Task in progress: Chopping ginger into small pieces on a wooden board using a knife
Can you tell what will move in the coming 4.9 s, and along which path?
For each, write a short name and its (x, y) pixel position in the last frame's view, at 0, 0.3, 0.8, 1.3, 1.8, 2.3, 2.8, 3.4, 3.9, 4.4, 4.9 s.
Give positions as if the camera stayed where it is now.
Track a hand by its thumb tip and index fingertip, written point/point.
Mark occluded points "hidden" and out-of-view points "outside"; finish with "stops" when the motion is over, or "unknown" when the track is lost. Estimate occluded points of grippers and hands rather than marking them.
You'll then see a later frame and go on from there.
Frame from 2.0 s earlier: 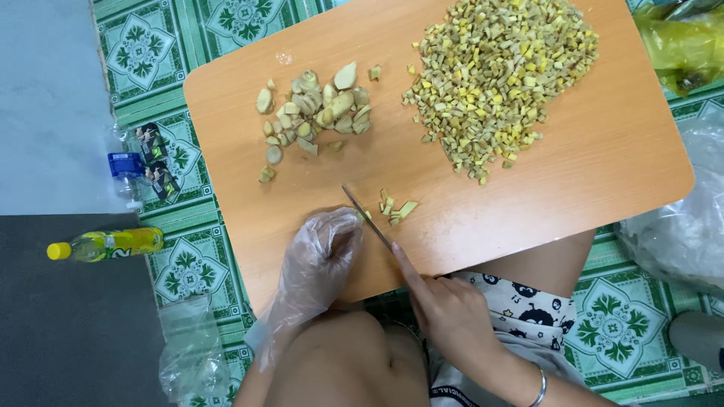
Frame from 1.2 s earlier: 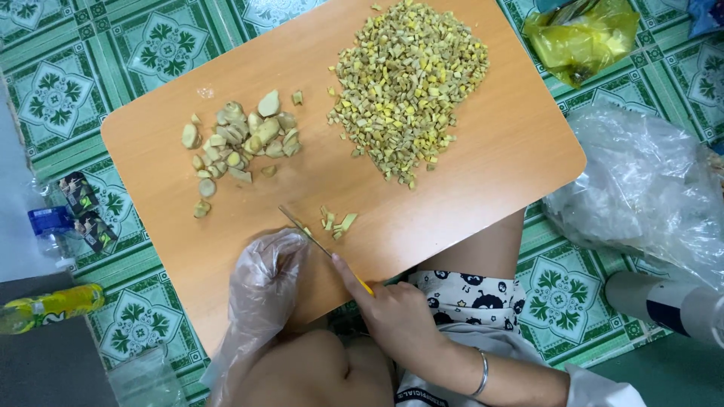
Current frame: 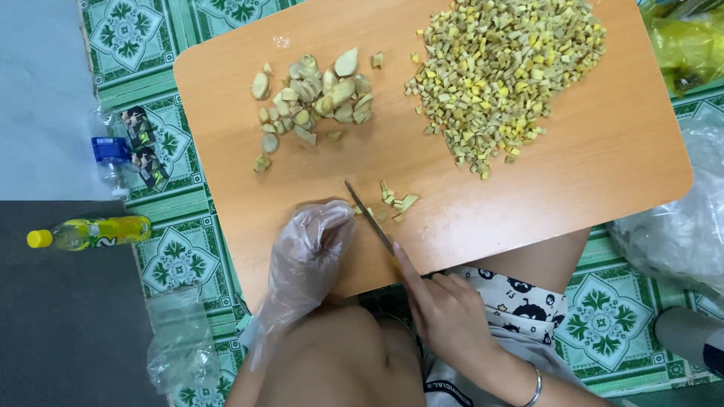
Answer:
yellow-handled knife: (387, 242) (385, 244) (381, 244) (379, 244) (381, 241) (381, 242) (378, 244) (378, 243) (439, 228) (430, 231) (439, 230)
left hand: (350, 230)/(349, 214) (351, 228)/(352, 216) (349, 229)/(352, 216) (349, 233)/(350, 220) (350, 234)/(350, 219) (346, 229)/(346, 216) (348, 229)/(347, 215) (349, 228)/(348, 220) (349, 231)/(352, 209) (388, 235)/(396, 202) (386, 237)/(392, 204)
right hand: (412, 288)/(401, 242) (409, 288)/(399, 243) (406, 291)/(390, 248) (407, 291)/(393, 246) (410, 284)/(395, 235) (405, 287)/(395, 242) (404, 288)/(390, 244) (407, 290)/(392, 242) (466, 271)/(458, 227) (470, 282)/(445, 230) (461, 270)/(454, 225)

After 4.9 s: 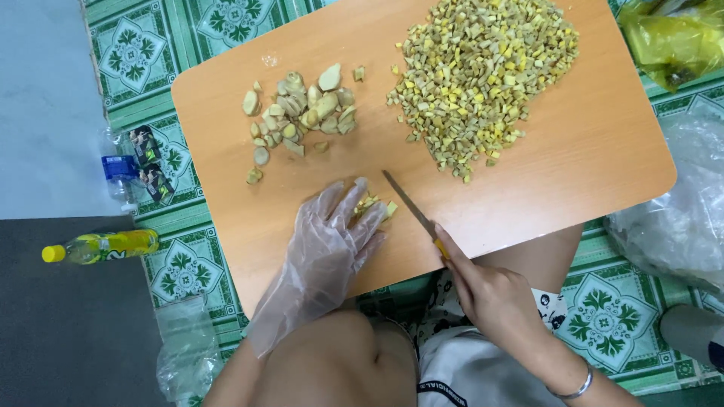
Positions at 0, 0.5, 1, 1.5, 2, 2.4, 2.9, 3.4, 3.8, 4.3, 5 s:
yellow-handled knife: (431, 230) (424, 232) (425, 239) (448, 233) (468, 229) (445, 237) (449, 244) (455, 239) (447, 240) (447, 235) (434, 240)
left hand: (379, 237)/(383, 205) (377, 242)/(382, 209) (383, 244)/(390, 216) (379, 246)/(388, 218) (385, 255)/(392, 220) (383, 257)/(385, 224) (378, 249)/(381, 218) (381, 247)/(381, 214) (377, 248)/(379, 212) (376, 248)/(378, 212) (374, 246)/(374, 208)
right hand: (453, 268)/(444, 224) (459, 278)/(440, 228) (458, 283)/(436, 236) (470, 276)/(459, 232) (489, 274)/(488, 256) (476, 273)/(466, 240) (493, 281)/(470, 245) (503, 277)/(473, 238) (512, 285)/(458, 232) (493, 274)/(465, 227) (470, 274)/(449, 234)

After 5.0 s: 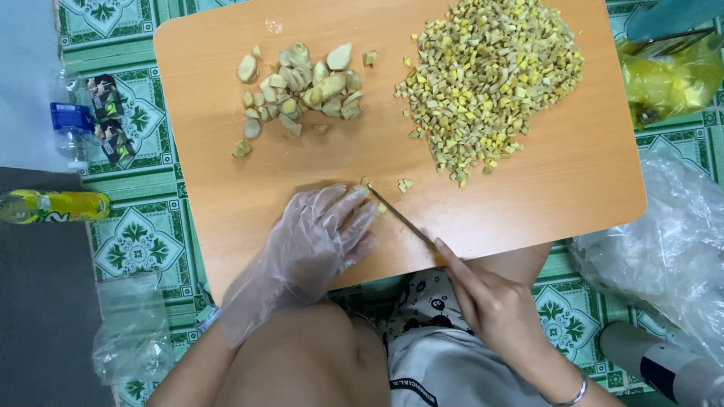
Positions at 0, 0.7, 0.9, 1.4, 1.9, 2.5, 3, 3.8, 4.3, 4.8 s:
yellow-handled knife: (428, 241) (419, 239) (422, 242) (420, 235) (422, 221) (419, 208) (421, 209) (417, 205) (419, 206) (411, 202)
small bunch of cut ginger pieces: (370, 198) (361, 197) stops
left hand: (369, 241)/(374, 203) (367, 237)/(372, 192) (367, 237)/(374, 190) (325, 203)/(319, 170) (328, 203)/(331, 183) (336, 206)/(344, 188) (327, 219)/(346, 183) (345, 228)/(349, 188) (342, 225)/(348, 186) (342, 213)/(346, 183)
right hand: (458, 278)/(444, 237) (454, 283)/(437, 241) (452, 280)/(440, 241) (448, 279)/(440, 236) (445, 238)/(416, 221) (447, 223)/(416, 208) (444, 224)/(418, 208) (440, 223)/(409, 203) stops

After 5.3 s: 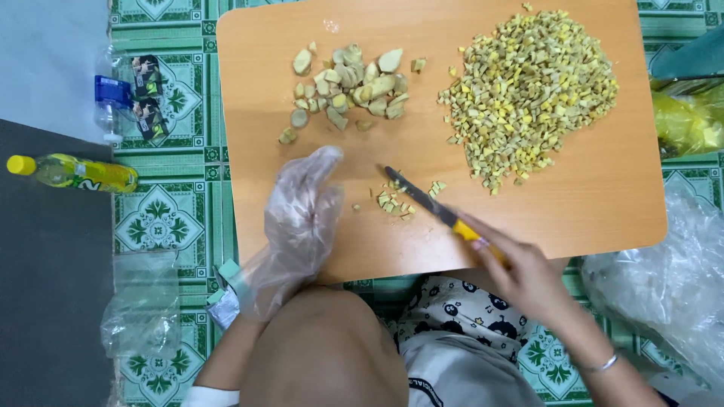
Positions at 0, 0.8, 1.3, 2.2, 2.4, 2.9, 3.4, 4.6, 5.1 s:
yellow-handled knife: (446, 216) (419, 245) (414, 246) (398, 257) (390, 254) (486, 229) (524, 204) (532, 224) (546, 220)
left hand: (341, 191)/(342, 154) (371, 217)/(390, 184) (376, 217)/(394, 186) (349, 193)/(351, 165) (348, 191)/(350, 162) (350, 177)/(350, 156) (340, 174)/(339, 153) stops
right hand: (478, 249)/(460, 211) (444, 297)/(431, 246) (440, 295)/(423, 245) (431, 303)/(420, 260) (419, 300)/(401, 253) (504, 271)/(505, 237) (515, 254)/(512, 221) (550, 257)/(547, 221) (560, 253)/(557, 225)

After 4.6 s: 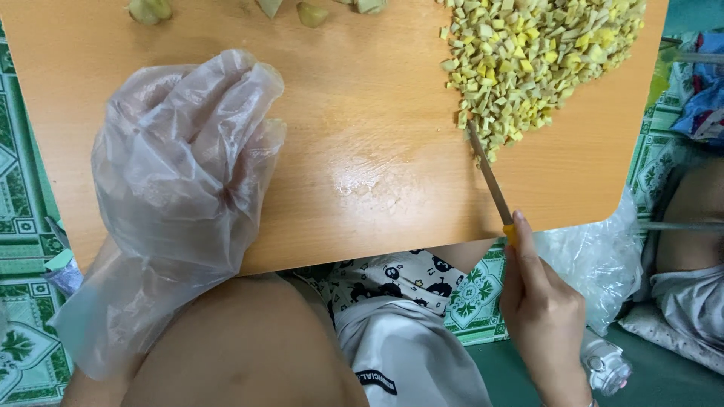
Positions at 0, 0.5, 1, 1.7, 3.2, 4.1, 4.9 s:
yellow-handled knife: (503, 213) (517, 208) (496, 198) (490, 196) (520, 194) (501, 202) (488, 203)
right hand: (515, 253)/(523, 213) (528, 249)/(528, 215) (508, 239)/(517, 199) (496, 234)/(500, 197) (526, 236)/(539, 199) (510, 247)/(518, 211) (497, 245)/(504, 210)

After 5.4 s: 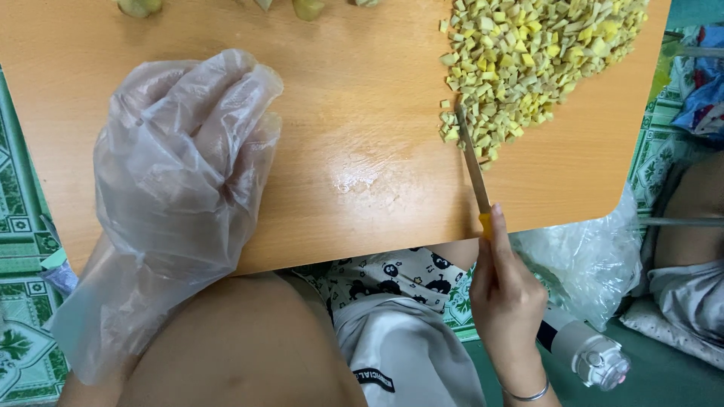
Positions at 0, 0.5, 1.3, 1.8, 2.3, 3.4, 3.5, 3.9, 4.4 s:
yellow-handled knife: (482, 200) (489, 202) (562, 171) (593, 194) (535, 186) (460, 211) (455, 208) (443, 213) (444, 206)
small ginger slice: hidden hidden hidden hidden (336, 140) (363, 170) (364, 169) (371, 168) (371, 167)
left hand: (258, 117)/(266, 79) (242, 137)/(250, 85) (102, 126)/(57, 5) (167, 58)/(223, 11) (305, 159)/(323, 174) (349, 173)/(355, 159) (336, 180)/(357, 145) (350, 185)/(370, 142) (359, 183)/(375, 152)
right hand: (488, 244)/(500, 205) (495, 246)/(500, 215) (548, 226)/(573, 194) (574, 240)/(607, 215) (526, 244)/(541, 208) (499, 249)/(493, 212) (492, 247)/(484, 214) (479, 250)/(469, 216) (487, 244)/(472, 206)

